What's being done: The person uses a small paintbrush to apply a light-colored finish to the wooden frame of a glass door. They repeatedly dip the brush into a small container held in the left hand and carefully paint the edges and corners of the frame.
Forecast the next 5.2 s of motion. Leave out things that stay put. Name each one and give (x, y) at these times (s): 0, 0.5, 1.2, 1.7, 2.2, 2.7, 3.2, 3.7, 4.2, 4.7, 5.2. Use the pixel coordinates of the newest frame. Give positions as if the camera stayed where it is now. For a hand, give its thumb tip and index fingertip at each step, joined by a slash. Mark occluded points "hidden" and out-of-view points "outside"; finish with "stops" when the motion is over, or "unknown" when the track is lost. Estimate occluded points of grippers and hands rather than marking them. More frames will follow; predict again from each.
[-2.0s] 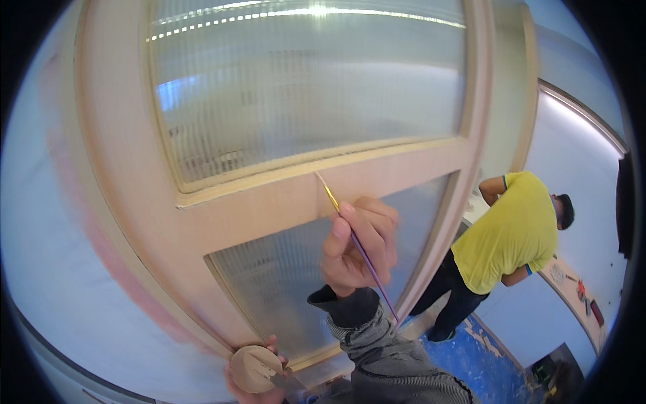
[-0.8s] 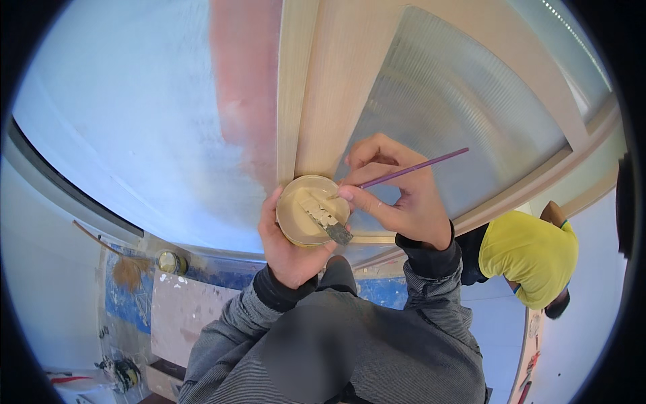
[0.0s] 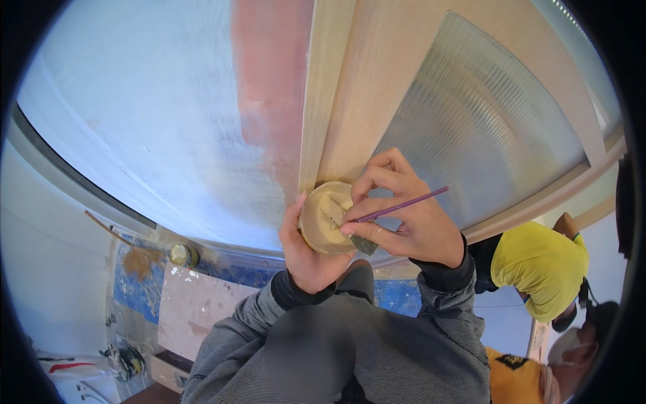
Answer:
thin purple paintbrush: (389, 210) (396, 209) (448, 210) (529, 137) (530, 122) (532, 125) (534, 131) (532, 127) (539, 135) stops
small cup of beige finish with putty knife: (332, 217) (331, 216) (320, 221) (314, 220) stops
left hand: (299, 194)/(343, 181) (300, 192)/(344, 181) (289, 193)/(344, 193) (285, 194)/(349, 195) stops
right hand: (350, 236)/(352, 221) (352, 236)/(352, 222) (413, 195)/(423, 182) (514, 100)/(539, 93) (514, 90)/(536, 83) (519, 88)/(539, 82) (529, 101)/(545, 90) (520, 93)/(545, 86) (538, 106)/(556, 99) (540, 111)/(557, 102) (535, 105)/(554, 98)

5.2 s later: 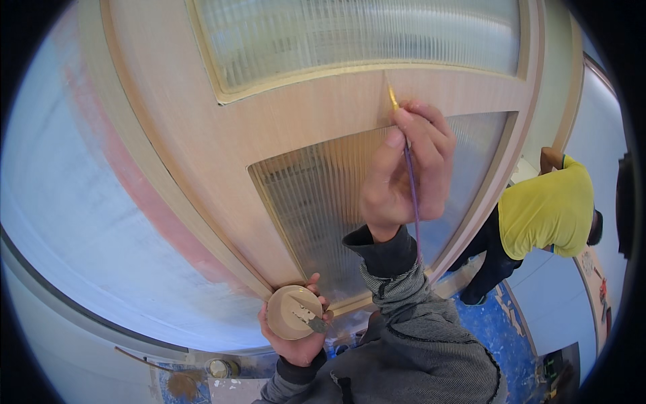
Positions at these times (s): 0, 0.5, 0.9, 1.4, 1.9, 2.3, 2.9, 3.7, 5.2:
thin purple paintbrush: (409, 160) (378, 164) (373, 165) (374, 169) (377, 168) (377, 167) (409, 165) (396, 162) (361, 170)
right hand: (393, 129)/(400, 110) (354, 137)/(357, 117) (353, 139)/(353, 119) (343, 137)/(348, 120) (357, 136)/(361, 118) (358, 136)/(358, 116) (382, 135)/(391, 116) (368, 132)/(378, 113) (323, 136)/(335, 118)

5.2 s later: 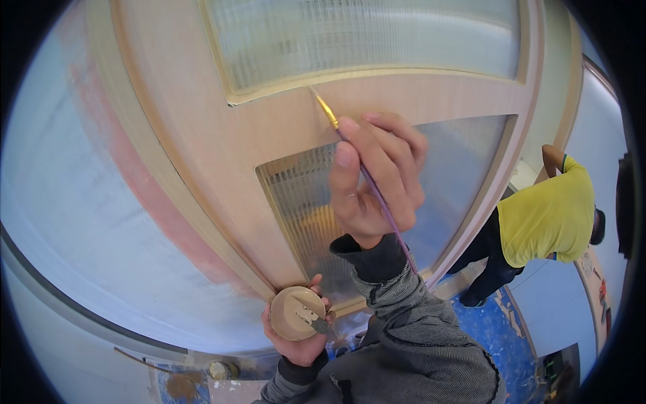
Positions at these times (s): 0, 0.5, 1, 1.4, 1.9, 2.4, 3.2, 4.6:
thin purple paintbrush: (366, 174) (378, 175) (376, 176) (374, 173) (391, 174) (422, 166) (422, 169) (366, 178)
right hand: (330, 141)/(343, 124) (344, 142)/(354, 127) (341, 144)/(351, 126) (341, 140)/(354, 124) (362, 134)/(377, 120) (405, 132)/(411, 116) (407, 134)/(416, 120) (336, 148)/(340, 127)

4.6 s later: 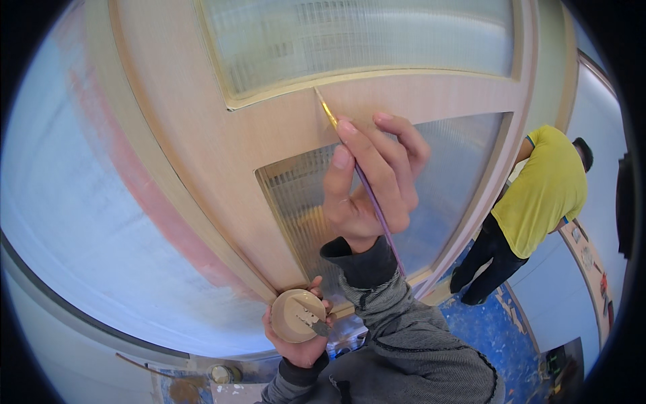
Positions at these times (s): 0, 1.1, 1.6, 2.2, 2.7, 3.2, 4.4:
thin purple paintbrush: (362, 177) (335, 285) (331, 289) (327, 256) (368, 224) (341, 173) (343, 156)
small cup of beige finish with putty knife: (298, 315) (302, 312) (301, 310) (294, 286) (301, 310) (302, 307) (299, 305)
left hand: (264, 306)/(316, 280) (270, 306)/(296, 284) (272, 302)/(295, 281) (263, 281)/(290, 262) (268, 303)/(304, 279) (268, 300)/(306, 275) (265, 298)/(300, 272)
right hand: (332, 148)/(336, 127) (311, 316)/(313, 305) (310, 320)/(308, 310) (311, 278)/(302, 270) (347, 221)/(344, 205) (317, 157)/(315, 137) (318, 136)/(318, 120)

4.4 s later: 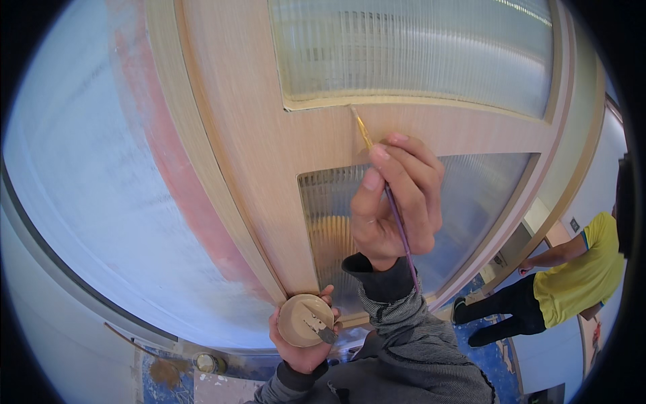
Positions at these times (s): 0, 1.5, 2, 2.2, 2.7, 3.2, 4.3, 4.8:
thin purple paintbrush: (390, 194) (393, 201) (395, 198) (386, 198) (374, 201) (365, 204) (394, 199) (395, 198)
right hand: (365, 166)/(372, 152) (377, 172)/(379, 155) (371, 173)/(378, 155) (366, 174)/(366, 155) (354, 180)/(350, 157) (346, 182)/(339, 158) (376, 173)/(383, 154) (372, 165)/(383, 150)

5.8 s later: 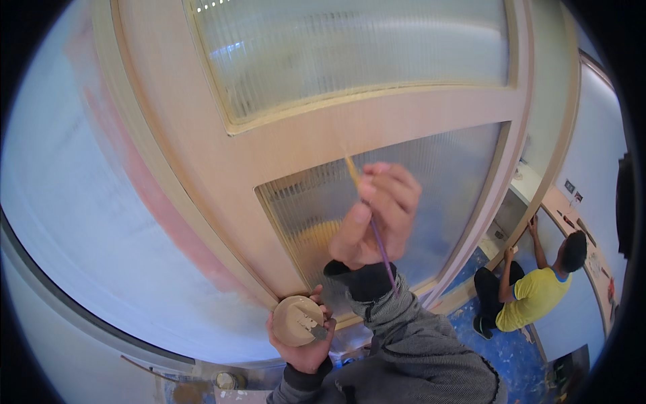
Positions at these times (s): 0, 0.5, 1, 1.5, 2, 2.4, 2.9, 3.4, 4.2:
thin purple paintbrush: (372, 220) (386, 263) (388, 273) (375, 293) (372, 287) (364, 279) (362, 293) (357, 307) (358, 296)
small cup of beige finish with putty knife: (298, 320) (300, 319) (298, 322) (309, 321) (311, 313) (305, 303) (299, 315) (289, 326) (298, 335)
left hand: (268, 311)/(317, 288) (269, 314)/(314, 289) (268, 319)/(305, 294) (285, 327)/(313, 301) (286, 318)/(316, 299) (283, 320)/(315, 300) (285, 334)/(304, 310) (273, 334)/(294, 319) (281, 333)/(301, 312)
right hand: (360, 204)/(364, 183) (375, 251)/(372, 241) (374, 260)/(369, 250) (358, 274)/(352, 266) (364, 270)/(360, 261) (349, 278)/(352, 265) (347, 279)/(347, 275) (339, 286)/(339, 282) (346, 287)/(343, 281)

